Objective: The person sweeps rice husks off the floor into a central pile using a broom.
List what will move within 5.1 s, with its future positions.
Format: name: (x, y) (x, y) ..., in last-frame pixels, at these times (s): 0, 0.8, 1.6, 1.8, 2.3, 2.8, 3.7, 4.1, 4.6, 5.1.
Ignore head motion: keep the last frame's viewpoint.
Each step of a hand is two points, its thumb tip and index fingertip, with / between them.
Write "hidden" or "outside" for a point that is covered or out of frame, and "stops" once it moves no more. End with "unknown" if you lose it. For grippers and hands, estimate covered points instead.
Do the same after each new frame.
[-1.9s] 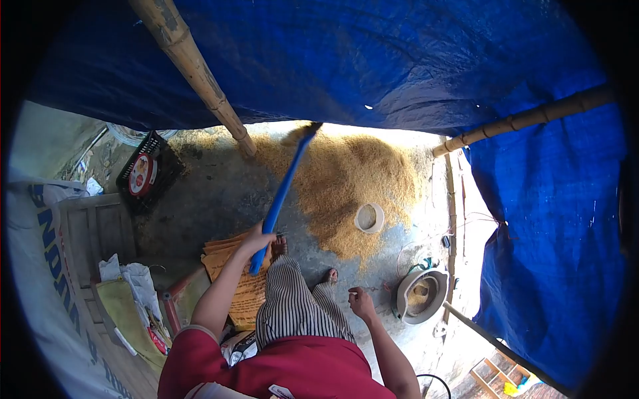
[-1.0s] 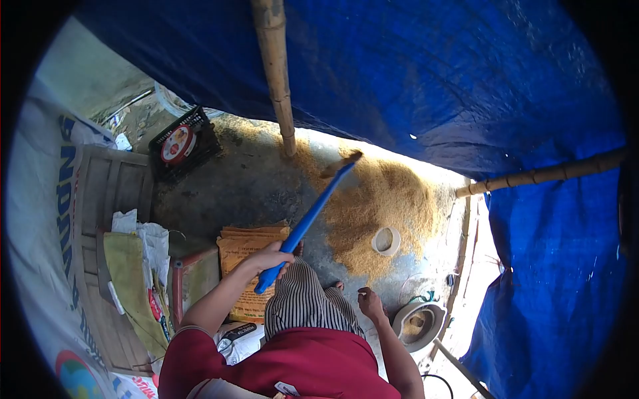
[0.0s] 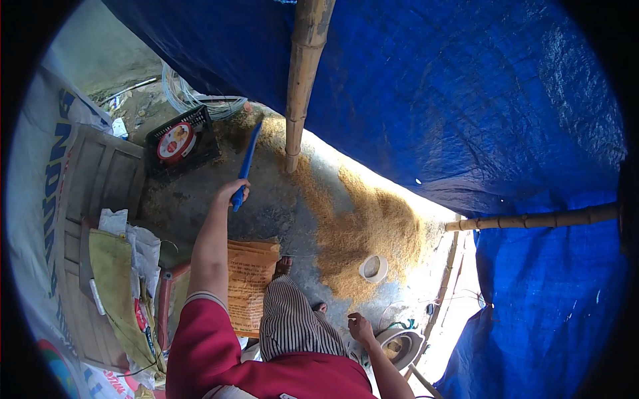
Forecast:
blue-handled broom: (248, 160) (269, 159) (240, 187) (253, 187) (241, 205) (292, 238) (323, 183) (321, 191) (318, 191) (339, 231)
left hand: (248, 185)/(245, 188) (254, 183)/(261, 185) (214, 221)/(227, 222) (251, 218)/(253, 220) (212, 253)/(223, 253) (284, 278)/(281, 279) (330, 209)/(325, 211) (321, 214)/(317, 219) (314, 218)/(308, 221) (319, 266)/(314, 271)

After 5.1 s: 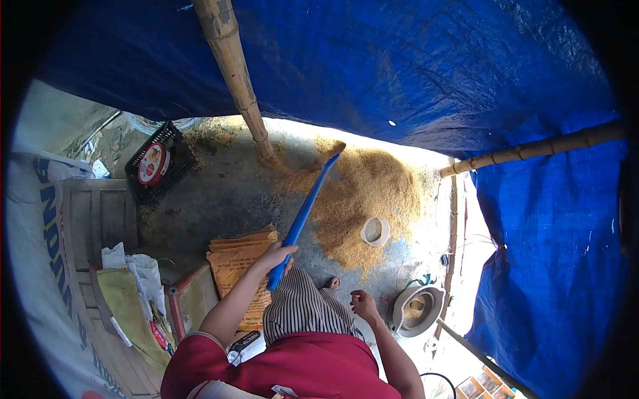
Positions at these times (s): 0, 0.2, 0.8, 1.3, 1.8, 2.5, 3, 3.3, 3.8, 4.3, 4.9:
blue-handled broom: (309, 204) (295, 196) (291, 206) (293, 222) (215, 223) (228, 169) (222, 219) (233, 220) (273, 243) (297, 232) (297, 243)
cigarette: hidden hidden hidden hidden (347, 291) (350, 293) (349, 289) (347, 290) (352, 295) (350, 302) (361, 329)
left hand: (297, 245)/(294, 251) (294, 234)/(289, 238) (287, 247)/(285, 252) (272, 261)/(270, 264) (214, 265)/(208, 261) (209, 195)/(208, 194) (201, 261)/(200, 253) (233, 258)/(228, 253) (249, 292)/(245, 289) (292, 263)/(292, 265) (295, 270)/(293, 275)
right hand: (354, 296)/(352, 294) (354, 299)/(352, 297) (352, 292)/(351, 289) (352, 297)/(351, 293) (347, 292)/(347, 288) (351, 294)/(350, 289) (349, 291)/(348, 287) (347, 291)/(346, 286) (351, 296)/(351, 292) (349, 303)/(349, 299) (360, 331)/(360, 327)

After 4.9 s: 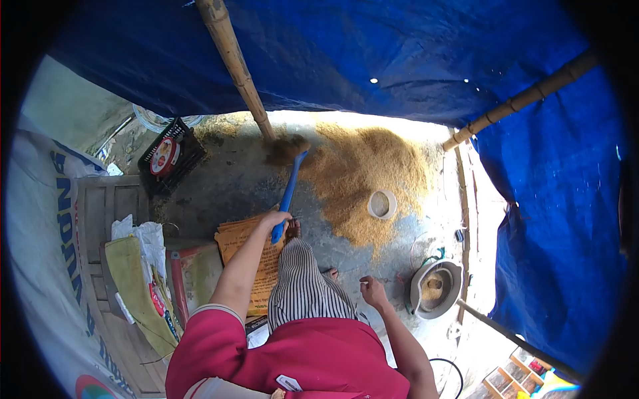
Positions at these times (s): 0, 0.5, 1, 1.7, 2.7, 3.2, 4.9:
blue-handled broom: (290, 188) (285, 199) (332, 221) (360, 237) (421, 246) (423, 234) hidden
cigarette: (364, 282) (369, 296) (371, 297) (374, 294) hidden hidden hidden
left hand: (289, 215)/(288, 221) (290, 229)/(288, 232) (310, 273)/(311, 270) (337, 283)/(336, 282) (409, 284)/(403, 268) unknown
right hand: (363, 283)/(363, 280) (370, 298)/(369, 294) (371, 299)/(370, 295) (375, 296)/(372, 291) (396, 257)/(390, 259) (407, 241)/(400, 237) unknown

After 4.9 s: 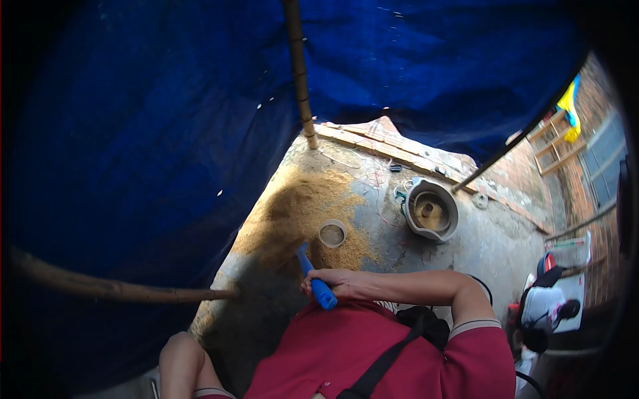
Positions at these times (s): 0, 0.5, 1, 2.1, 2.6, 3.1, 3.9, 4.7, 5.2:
blue-handled broom: hidden (270, 255) (276, 234) (211, 210) (183, 230) (190, 220) (183, 235) (189, 228) (194, 221)
large blue tarp: (160, 170) (160, 170) (160, 170) (137, 178) hidden hidden hidden (124, 179) (123, 177)

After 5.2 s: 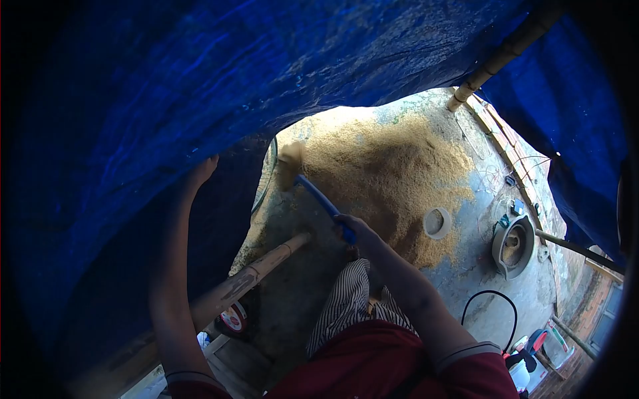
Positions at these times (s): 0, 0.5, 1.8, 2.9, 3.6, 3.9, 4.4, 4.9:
blue-handled broom: (319, 198) (305, 204) (399, 269) (336, 187) (382, 173) (364, 180) (367, 149) (377, 187)
large blue tarp: (190, 110) hidden (365, 176) (298, 62) (244, 66) (262, 47) (277, 29) (310, 21)
right hand: (336, 216)/(336, 220) (314, 235)/(314, 235) (398, 307)/(396, 307) (348, 206)/(349, 211) (381, 188)/(378, 191) (353, 212)/(354, 216) (383, 159)/(376, 159) (372, 220)/(372, 225)

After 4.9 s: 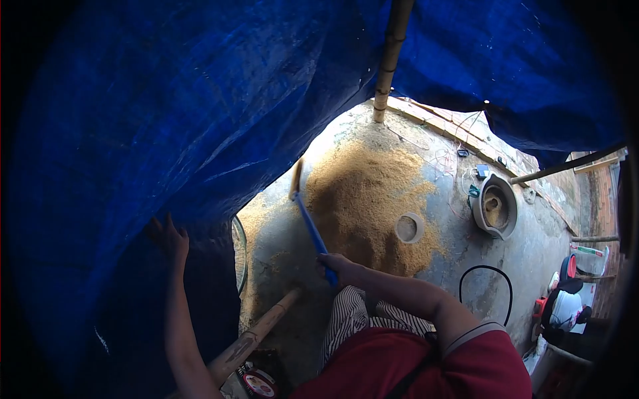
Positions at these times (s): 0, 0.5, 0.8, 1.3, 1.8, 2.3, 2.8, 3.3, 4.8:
blue-handled broom: (310, 225) (362, 243) (360, 263) (410, 283) (421, 297) (442, 291) (409, 297) (437, 298) (487, 269)
large blue tarp: (165, 155) (201, 164) (226, 184) (286, 273) stops
left hand: (179, 229)/(166, 212) (202, 244)/(188, 229) (241, 260)/(225, 248) (343, 295)/(330, 287) (407, 307)/(397, 299) (412, 316)/(403, 309) (400, 326)/(394, 319) (411, 320)/(403, 312) (448, 296)/(443, 289)
right hand: (318, 254)/(320, 258) (364, 277)/(364, 279) (374, 295)/(375, 296) (420, 310)/(422, 314) (442, 309)/(442, 310) (461, 314)/(460, 311) (425, 305)/(426, 306) (462, 317)/(459, 311) (496, 301)/(496, 299)

